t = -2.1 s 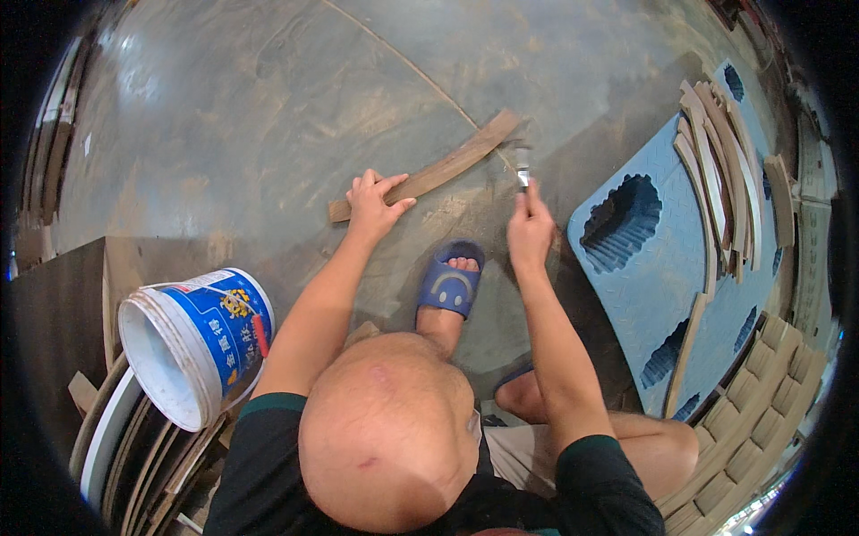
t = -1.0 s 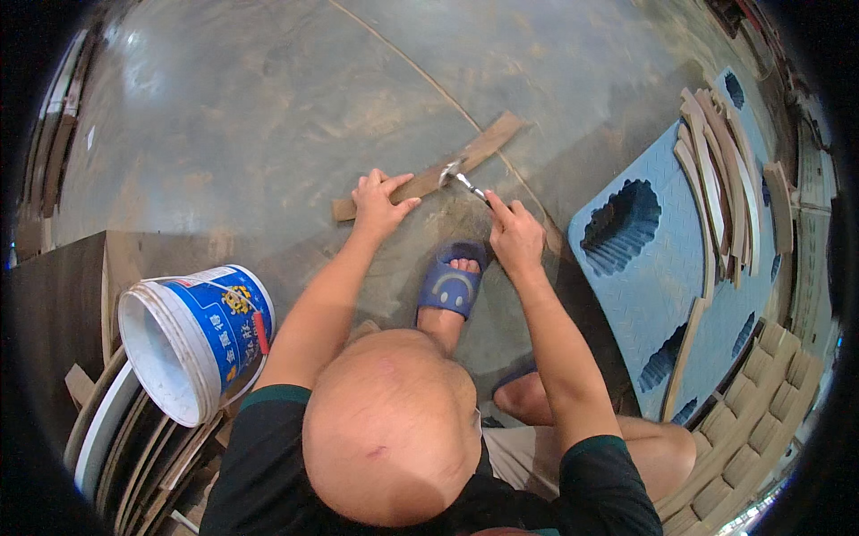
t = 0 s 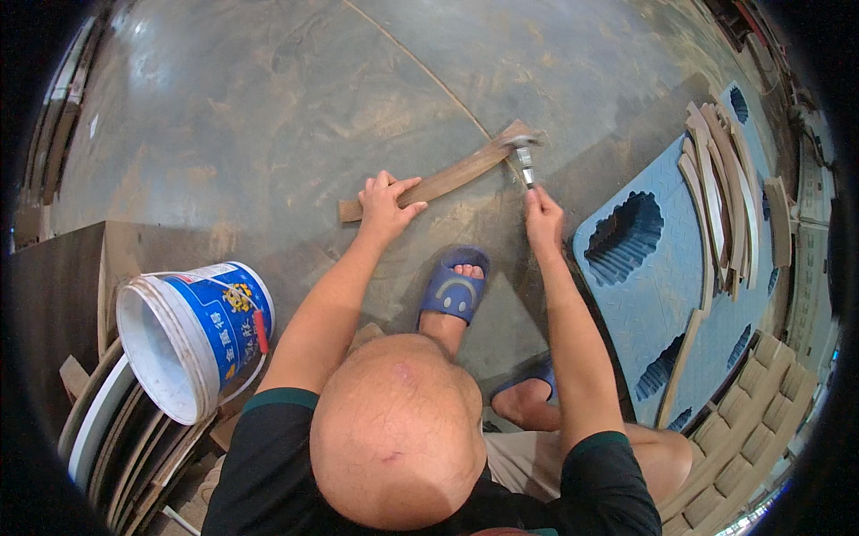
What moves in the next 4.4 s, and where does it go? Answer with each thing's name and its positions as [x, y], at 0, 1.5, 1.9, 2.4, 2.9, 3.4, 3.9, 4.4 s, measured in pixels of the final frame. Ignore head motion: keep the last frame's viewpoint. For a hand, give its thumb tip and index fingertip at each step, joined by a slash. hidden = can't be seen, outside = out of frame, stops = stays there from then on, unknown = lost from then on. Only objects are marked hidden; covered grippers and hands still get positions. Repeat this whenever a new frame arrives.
claw hammer with black grip: [528, 174] [457, 210] [505, 188] [527, 176] [490, 193] [523, 176] [450, 217] [501, 178]
right hand: [520, 194]/[518, 184] [489, 232]/[473, 209] [515, 222]/[517, 197] [522, 201]/[526, 185] [499, 206]/[490, 206] [522, 192]/[515, 193] [475, 236]/[466, 214] [508, 205]/[512, 181]

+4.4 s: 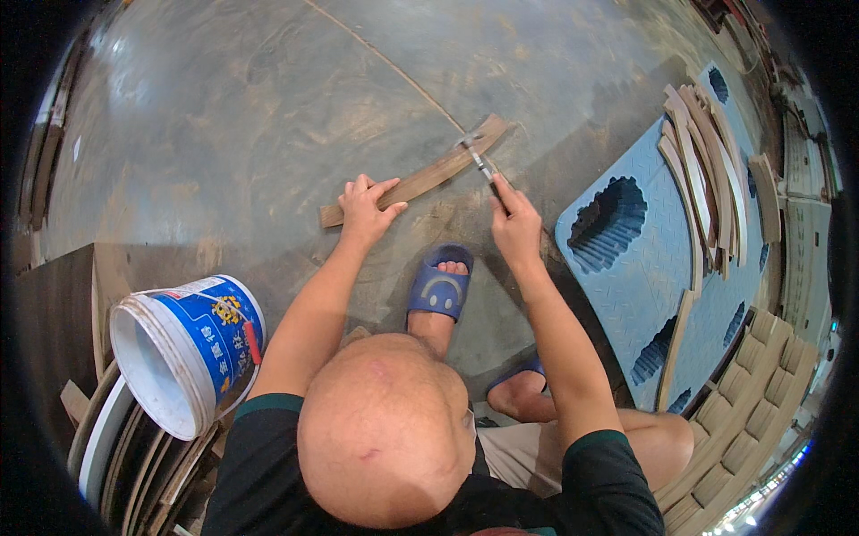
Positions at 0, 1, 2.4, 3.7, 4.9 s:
claw hammer with black grip: [486, 173] [453, 204] [435, 207] [478, 195] [516, 187]
curved wooden strip: [423, 181] [420, 181] [424, 181] [424, 180] [362, 158]
left hand: [404, 208]/[396, 182] [403, 209]/[395, 181] [404, 209]/[397, 181] [405, 209]/[398, 181] [369, 158]/[357, 170]
right hand: [495, 200]/[497, 175] [480, 211]/[482, 198] [466, 237]/[453, 211] [483, 225]/[493, 204] [505, 220]/[519, 198]

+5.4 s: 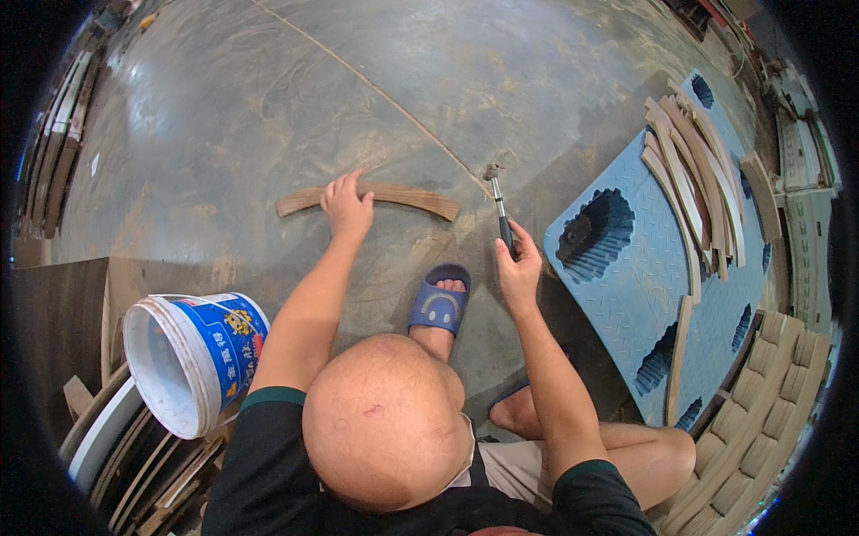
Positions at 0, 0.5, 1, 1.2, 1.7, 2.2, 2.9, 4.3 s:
claw hammer with black grip: [501, 209] [492, 211] [509, 206] [498, 208] [488, 215] [449, 202] [445, 195] [469, 206]
curved wooden strip: [369, 193] [366, 194] [371, 128] [356, 145] [379, 187] [390, 188] stops
left hand: [369, 195]/[357, 172] [382, 207]/[385, 182] [344, 116]/[355, 113] [326, 149]/[327, 143] [367, 198]/[369, 197] [399, 235]/[386, 199] [406, 236]/[387, 198] [394, 227]/[384, 194]
right hand: [496, 241]/[507, 221] [491, 244]/[500, 225] [501, 237]/[511, 219] [493, 239]/[503, 222] [486, 245]/[495, 228] [458, 234]/[462, 206] [457, 223]/[456, 198] [478, 235]/[483, 212]

